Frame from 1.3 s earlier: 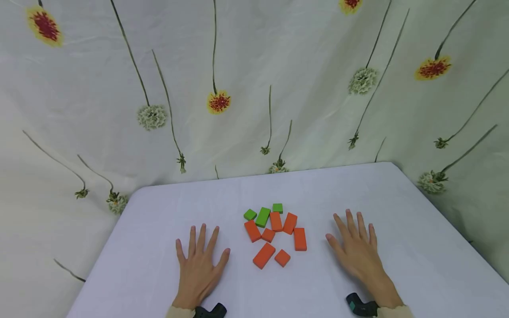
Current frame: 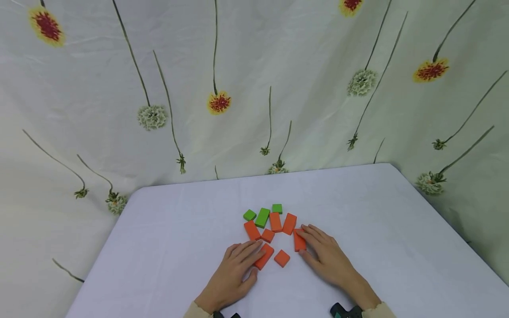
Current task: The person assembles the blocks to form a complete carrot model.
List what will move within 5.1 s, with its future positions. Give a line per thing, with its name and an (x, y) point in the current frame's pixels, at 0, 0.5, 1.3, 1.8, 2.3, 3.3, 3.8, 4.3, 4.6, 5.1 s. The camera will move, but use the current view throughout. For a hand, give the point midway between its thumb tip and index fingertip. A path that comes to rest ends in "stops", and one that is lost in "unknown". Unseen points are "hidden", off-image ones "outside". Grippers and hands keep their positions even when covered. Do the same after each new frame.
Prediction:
orange rectangular block: (265, 256) (260, 259) (260, 262) (260, 263) (260, 265) (256, 258) stops
orange rectangular block: (300, 239) (301, 242) (302, 262) (293, 281) (281, 276) (268, 257) stops
small orange square block: (282, 258) (282, 258) (282, 258) (282, 258) (277, 251) (265, 236) (261, 226) stops
right hand: (287, 241) (289, 244) (287, 260) (278, 281) (266, 275) (255, 256) (252, 251) (246, 240) (244, 241) (251, 236)

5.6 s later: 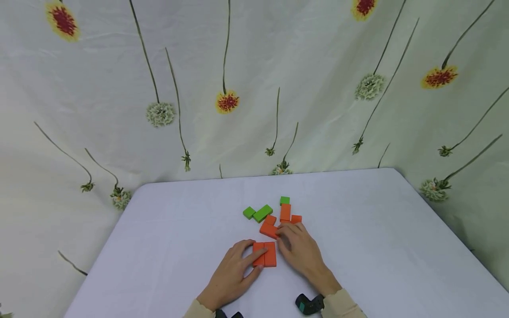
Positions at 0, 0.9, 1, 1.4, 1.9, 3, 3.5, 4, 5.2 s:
orange rectangular block: (270, 231) (280, 241) (280, 241) (282, 249) stops
small orange square block: (270, 220) (270, 220) (270, 220) (270, 220) (270, 220) (270, 220) (272, 223) (276, 227) (280, 230)
right hand: (267, 236) (267, 248) (268, 250) (267, 253) (266, 253) (267, 231) (265, 227) (269, 231) (270, 230)

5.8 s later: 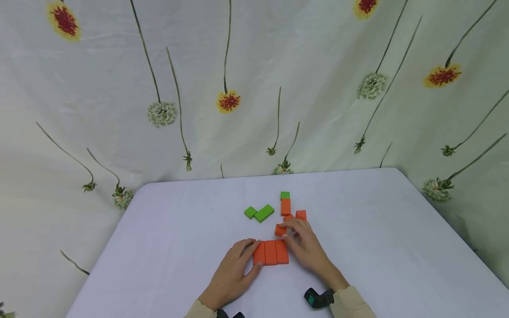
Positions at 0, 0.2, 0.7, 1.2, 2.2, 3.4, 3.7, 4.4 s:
small orange square block: (281, 231) (276, 240) (272, 260) (268, 271) stops
small orange square block: (289, 218) (289, 218) (289, 218) (289, 218) (289, 218) (289, 225) (291, 230) (294, 235)
right hand: (270, 231) (266, 241) (261, 261) (257, 273) (260, 255) (280, 232) (281, 235) (284, 235)

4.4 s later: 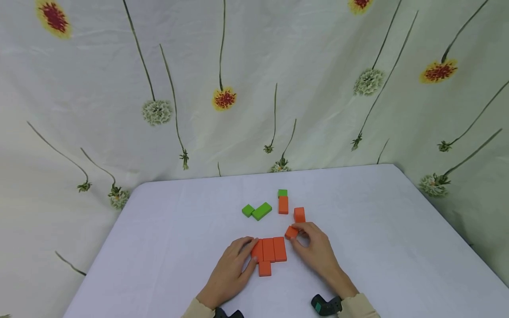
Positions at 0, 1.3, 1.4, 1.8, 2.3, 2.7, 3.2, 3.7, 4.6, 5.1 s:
orange rectangular block: (283, 205) (283, 205) (283, 205) (283, 205) (283, 205) (283, 205) (283, 205) (283, 205) (283, 211) (281, 219)
small orange square block: (291, 233) (278, 265) (278, 265) (277, 267) stops
right hand: (281, 233) (267, 263) (267, 264) (266, 265) (265, 265) (268, 251) (276, 234) (273, 224) (274, 223) (276, 228)

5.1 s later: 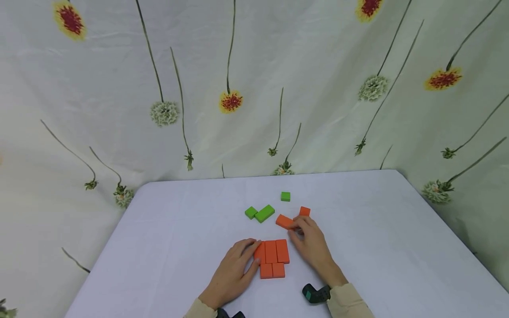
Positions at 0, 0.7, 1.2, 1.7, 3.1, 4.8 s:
orange rectangular block: (285, 222) (287, 226) (288, 233) (291, 239) (277, 266) (273, 284)
right hand: (279, 230) (281, 229) (282, 236) (282, 239) (269, 266) (264, 280)

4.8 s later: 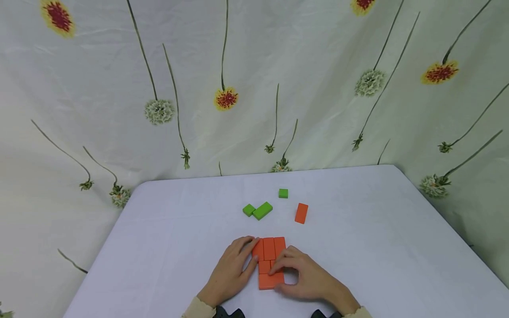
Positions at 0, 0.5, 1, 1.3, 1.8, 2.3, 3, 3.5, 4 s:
orange triangular block: (301, 213) (301, 213) (301, 213) (301, 213) (298, 215) (298, 215) (294, 223) stops
right hand: (262, 278) (271, 251) (286, 230) (295, 219) (292, 219) (293, 219) (292, 223) stops

